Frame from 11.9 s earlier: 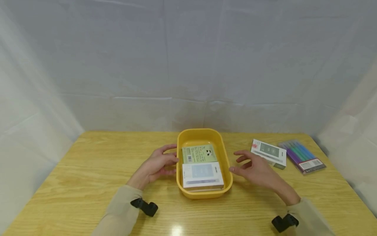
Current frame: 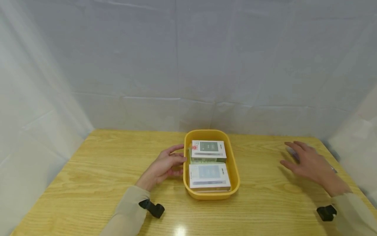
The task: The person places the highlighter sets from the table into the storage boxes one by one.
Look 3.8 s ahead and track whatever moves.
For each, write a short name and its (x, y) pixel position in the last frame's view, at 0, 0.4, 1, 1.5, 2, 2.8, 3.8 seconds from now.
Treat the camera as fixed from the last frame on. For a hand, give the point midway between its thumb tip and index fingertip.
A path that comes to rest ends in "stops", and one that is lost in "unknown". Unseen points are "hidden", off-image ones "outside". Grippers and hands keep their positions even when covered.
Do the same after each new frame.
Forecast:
right hand: (274, 152) (284, 153) (293, 156) (295, 157) (295, 156) (295, 158) (290, 158)

